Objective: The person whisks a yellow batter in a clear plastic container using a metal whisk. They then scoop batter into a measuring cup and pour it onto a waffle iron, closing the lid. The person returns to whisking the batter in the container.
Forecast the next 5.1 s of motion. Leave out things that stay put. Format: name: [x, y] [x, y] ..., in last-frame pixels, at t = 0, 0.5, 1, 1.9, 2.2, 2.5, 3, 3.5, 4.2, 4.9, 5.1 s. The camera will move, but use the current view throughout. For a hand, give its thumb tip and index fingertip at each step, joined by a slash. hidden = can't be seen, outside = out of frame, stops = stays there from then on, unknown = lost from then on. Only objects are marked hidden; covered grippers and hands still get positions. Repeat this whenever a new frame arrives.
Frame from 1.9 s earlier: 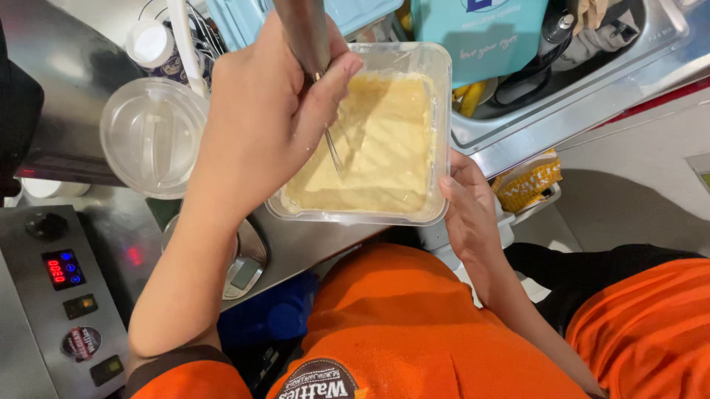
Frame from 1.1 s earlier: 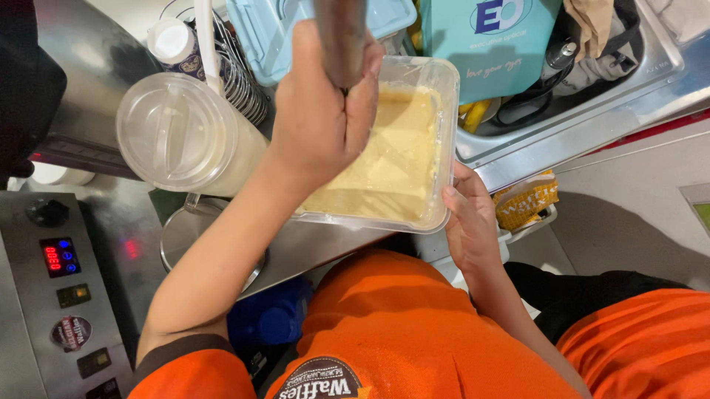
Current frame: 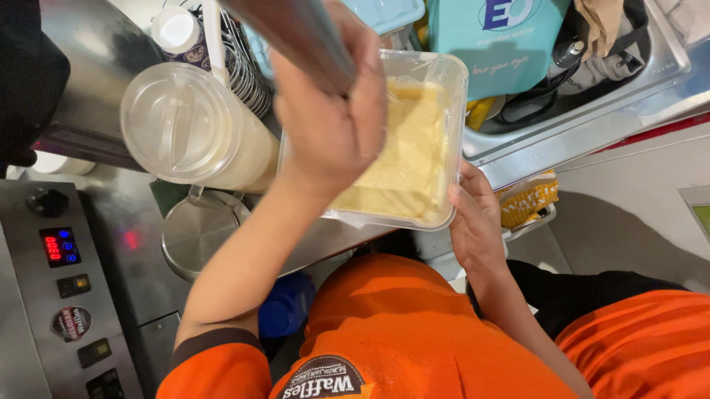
metal whisk: [342, 89] [322, 80] [294, 72] [219, 57] [269, 92] [249, 96] [309, 99] [377, 102] [397, 109] [275, 51] [381, 73]
left hand: [369, 71]/[344, 47] [348, 64]/[319, 38] [310, 37]/[290, 10] [238, 39]/[233, 33] [283, 70]/[277, 64] [261, 66]/[248, 60] [319, 62]/[309, 60] [401, 72]/[392, 57] [417, 82]/[400, 52] [313, 38]/[294, 19] [404, 68]/[385, 24]

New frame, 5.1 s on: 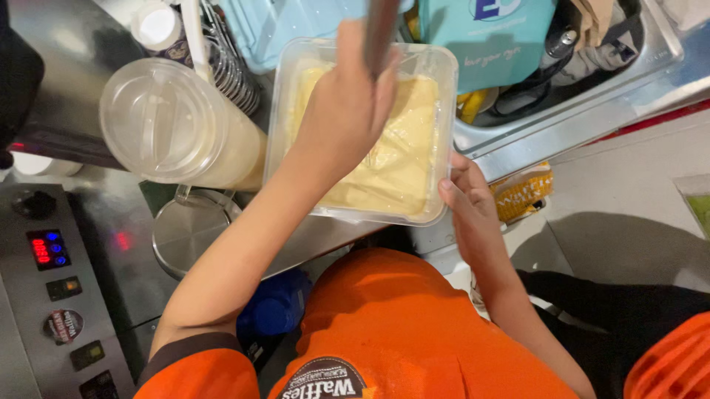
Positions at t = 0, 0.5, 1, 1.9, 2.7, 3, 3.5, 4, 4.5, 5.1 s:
metal whisk: [373, 72] [415, 66] [419, 52] [465, 44] [364, 43] [374, 48] [401, 59] [420, 56] [388, 52] [371, 31]
clear plastic batter container: [362, 131] [339, 126] stops
left hand: [397, 67]/[377, 21] [426, 83]/[376, 60] [231, 225]/[246, 226] [249, 209]/[264, 213] [279, 194]/[293, 201] [276, 198]/[292, 205] stops
right hand: [444, 184]/[441, 155] [371, 110]/[364, 88] [414, 3]/[421, 59] outside/[466, 72] [326, 46]/[372, 92] [340, 45]/[382, 92] [376, 62]/[408, 89] [389, 41]/[418, 92] [359, 55]/[391, 81] [344, 26]/[388, 70]

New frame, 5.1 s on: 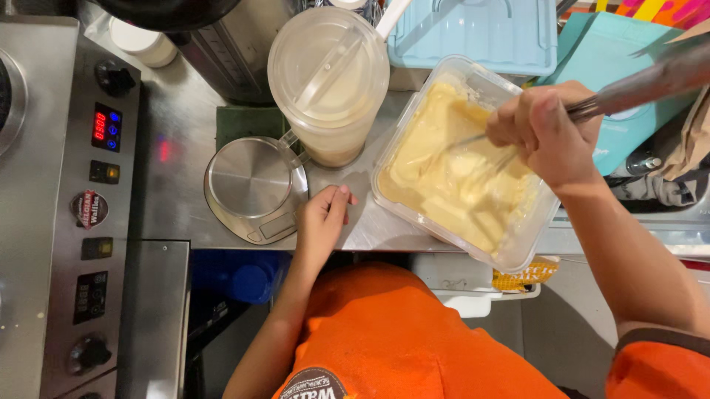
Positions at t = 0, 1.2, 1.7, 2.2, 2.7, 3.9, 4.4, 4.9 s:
metal whisk: [571, 113] [626, 37] [568, 89] [533, 135] [534, 175] [537, 191] [562, 199] [543, 204]
left hand: [344, 188]/[352, 204] [341, 192]/[349, 209] [347, 193]/[353, 209] [352, 197]/[358, 213] [333, 205]/[340, 220] stops
right hand: [566, 102]/[548, 146] outside/[688, 35] [669, 27]/[634, 77] [613, 64]/[569, 137] [687, 113]/[599, 178] [695, 206]/[580, 239] [565, 220]/[638, 211] [687, 179]/[621, 208]

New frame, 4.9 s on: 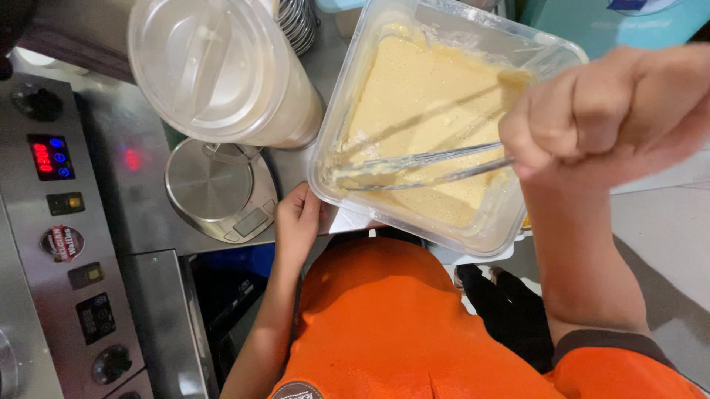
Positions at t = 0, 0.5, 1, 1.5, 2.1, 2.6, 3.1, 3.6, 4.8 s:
metal whisk: [527, 150] [527, 154] [510, 168] [522, 152] [495, 171] [611, 82] [595, 28] [516, 27] [495, 193]
right hand: outside/[632, 137] outside/[623, 182] [663, 203]/[614, 211] [697, 158]/[609, 180] [706, 198]/[566, 217] [658, 56]/[576, 111] [597, 2]/[548, 88] [480, 10]/[498, 62] [465, 174]/[452, 227]

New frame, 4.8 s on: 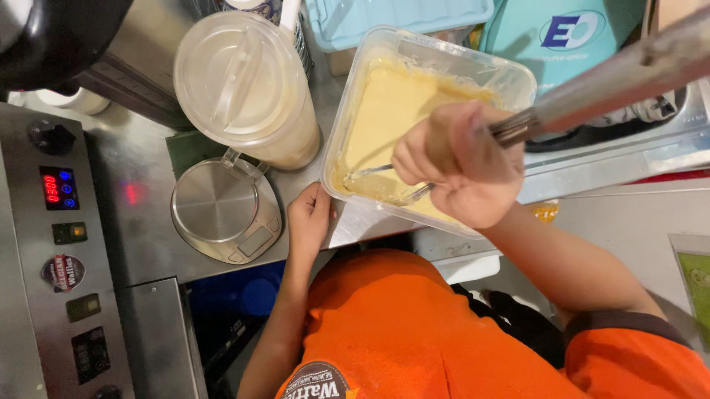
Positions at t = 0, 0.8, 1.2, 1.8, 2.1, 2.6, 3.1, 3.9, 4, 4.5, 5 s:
metal whisk: [499, 133] [534, 200] [479, 178] [536, 79] [546, 79] [515, 90] [536, 76] [505, 73] [511, 61] outside outside
right hand: [478, 115]/[468, 174] [547, 156]/[505, 198] [481, 140]/[450, 178] [519, 55]/[513, 94] [536, 59]/[513, 113] [498, 74]/[481, 120] [513, 69]/[506, 118] [484, 57]/[484, 94] [496, 40]/[485, 83] outside outside/[544, 4]

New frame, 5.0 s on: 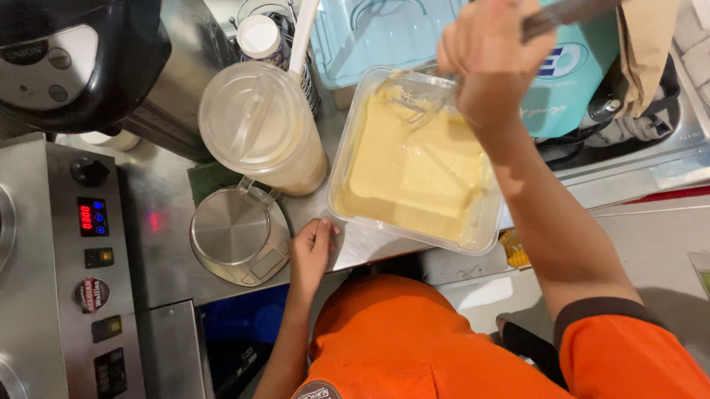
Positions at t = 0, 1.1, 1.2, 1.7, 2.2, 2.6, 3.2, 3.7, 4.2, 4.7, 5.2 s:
metal whisk: [505, 39] [568, 120] [548, 116] [477, 79] [554, 108] [520, 147] [473, 84] [412, 109] [409, 66] [400, 99] [438, 101]
left hand: [325, 221]/[336, 234] [335, 244]/[341, 253] [354, 232]/[358, 233] [503, 81]/[506, 65] [596, 107]/[541, 132] [554, 148]/[507, 166] [521, 79]/[471, 98] [443, 77]/[417, 121] [441, 33]/[413, 86] [432, 70]/[418, 122] [495, 96]/[460, 129]
right hand: outside/[495, 54] [547, 77]/[556, 118] [519, 78]/[533, 108] [566, 97]/[567, 79] [488, 202]/[491, 180] [474, 206]/[479, 181] [488, 199]/[490, 173] stops

